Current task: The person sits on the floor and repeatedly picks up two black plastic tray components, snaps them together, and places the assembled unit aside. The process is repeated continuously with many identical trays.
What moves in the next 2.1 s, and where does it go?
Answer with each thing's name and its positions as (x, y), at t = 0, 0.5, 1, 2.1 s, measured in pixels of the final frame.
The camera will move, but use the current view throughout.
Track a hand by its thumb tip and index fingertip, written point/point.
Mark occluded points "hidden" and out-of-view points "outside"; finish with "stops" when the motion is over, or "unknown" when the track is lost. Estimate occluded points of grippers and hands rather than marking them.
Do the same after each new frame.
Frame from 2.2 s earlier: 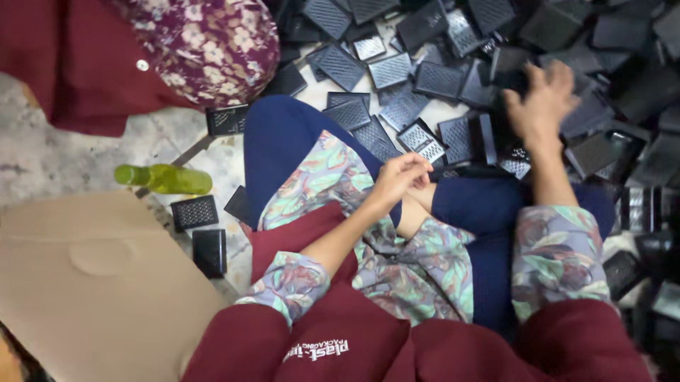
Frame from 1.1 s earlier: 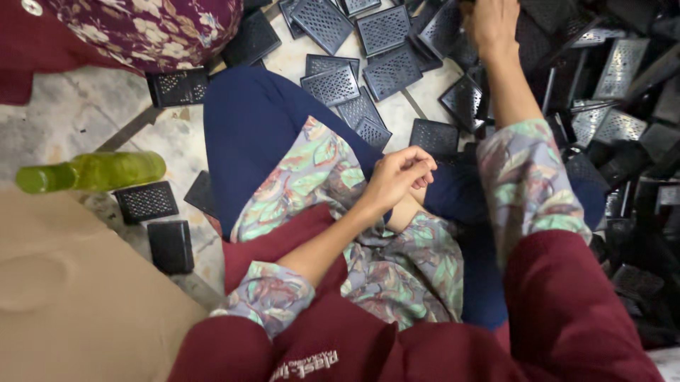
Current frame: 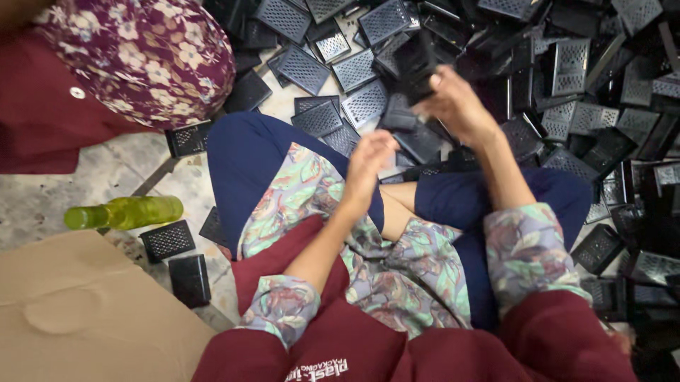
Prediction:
black perforated plastic tray: (414, 64) (381, 153) (370, 147) (375, 149)
black perforated plastic tray: hidden hidden (423, 127) (385, 147)
left hand: (385, 146)/(386, 138) (344, 116)/(379, 105) (328, 117)/(364, 106) (349, 126)/(369, 125)
right hand: (434, 79)/(424, 77) (430, 114)/(436, 106) (424, 126)/(424, 116) (378, 152)/(392, 124)

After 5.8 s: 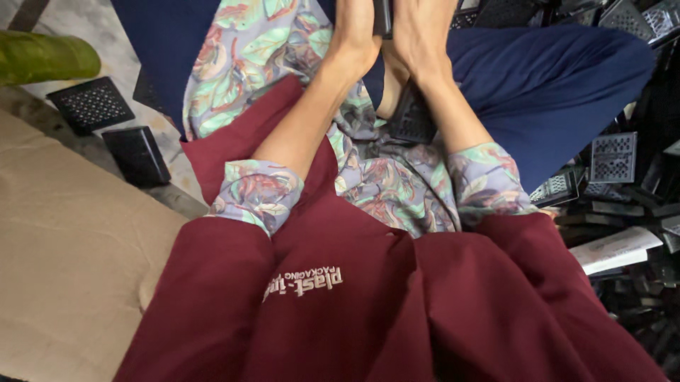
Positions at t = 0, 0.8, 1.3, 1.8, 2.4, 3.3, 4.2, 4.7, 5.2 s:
black perforated plastic tray: hidden (479, 57) (415, 121) stops

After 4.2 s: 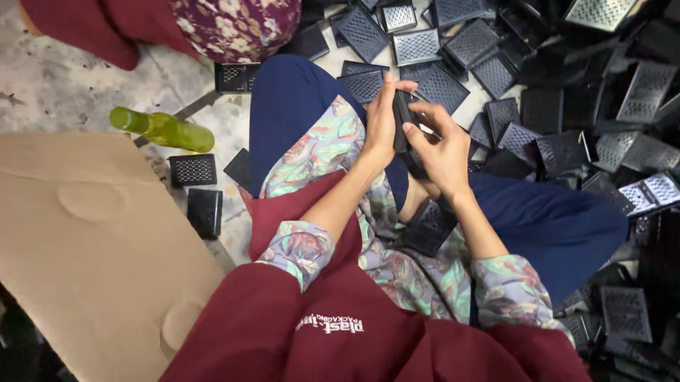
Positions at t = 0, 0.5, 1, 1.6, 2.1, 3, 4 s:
black perforated plastic tray: (429, 227) (429, 227) (429, 227) (429, 227) (429, 227) (429, 227) (494, 201)
left hand: (386, 77)/(411, 89) (382, 83)/(407, 94) (385, 81)/(415, 91) (379, 84)/(409, 95) (384, 88)/(411, 98) (442, 173)/(447, 160) (442, 139)/(440, 121)
right hand: (406, 126)/(412, 107) (406, 122)/(407, 109) (404, 130)/(415, 105) (403, 130)/(409, 110) (405, 124)/(409, 109) (523, 128)/(538, 129) (520, 180)/(503, 170)

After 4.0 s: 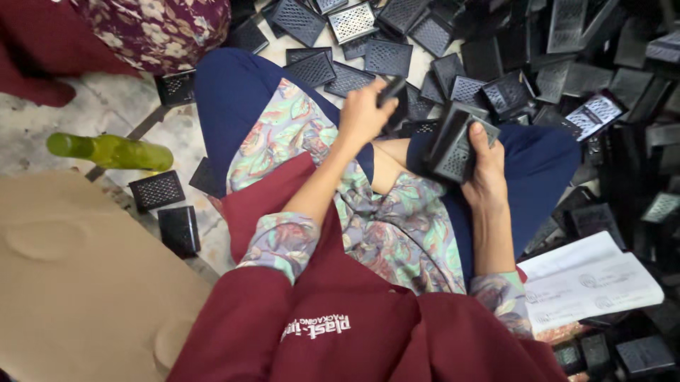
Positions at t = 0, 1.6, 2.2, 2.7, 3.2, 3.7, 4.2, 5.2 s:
black perforated plastic tray: hidden hidden (373, 139) (384, 150) (381, 154) (389, 142) (375, 138) (407, 112)
left hand: (398, 105)/(392, 89) (371, 89)/(381, 94) (370, 83)/(386, 85) (385, 81)/(395, 79) (387, 84)/(394, 84) (397, 76)/(406, 74) (376, 68)/(394, 80) (386, 84)/(393, 78)
right hand: (476, 123)/(460, 120) (484, 97)/(503, 87) (441, 104)/(444, 89) (435, 91)/(441, 83) (391, 145)/(404, 119) (388, 123)/(393, 94) (389, 114)/(392, 90) (415, 114)/(428, 97)

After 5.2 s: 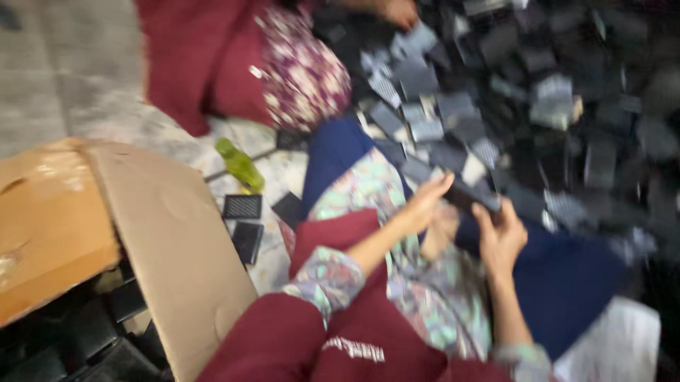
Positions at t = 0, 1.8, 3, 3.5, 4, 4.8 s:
black perforated plastic tray: (470, 199) (458, 265) stops
black perforated plastic tray: hidden (480, 180) (272, 247) stops
left hand: (446, 181)/(452, 179) (461, 224)/(464, 223) (469, 224)/(472, 224) (459, 218)/(463, 218) (433, 175)/(444, 173) (433, 172)/(450, 183)
right hand: (472, 207)/(485, 196) (500, 175)/(500, 174) unknown

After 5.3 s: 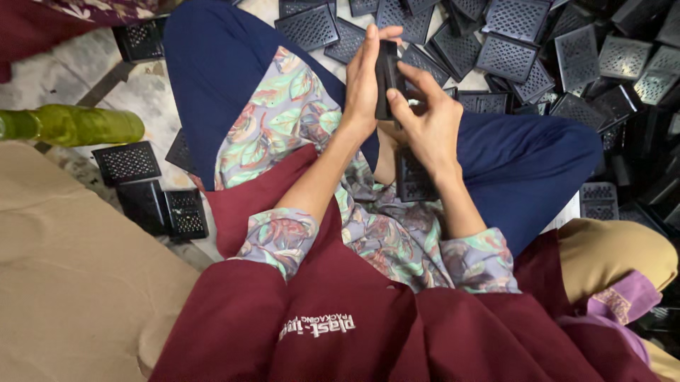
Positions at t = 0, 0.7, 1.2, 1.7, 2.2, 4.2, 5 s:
black perforated plastic tray: (387, 80) (384, 81) (382, 85) (412, 59) (424, 180) hidden hidden
left hand: (368, 31)/(397, 33) (360, 30)/(396, 38) (358, 40)/(382, 52) (374, 41)/(388, 39) (378, 43)/(396, 48) (367, 36)/(364, 35) (388, 25)/(392, 5)
right hand: (392, 94)/(404, 64) (394, 87)/(400, 62) (396, 63)/(392, 60) (419, 73)/(439, 57) (424, 170)/(437, 154) unknown

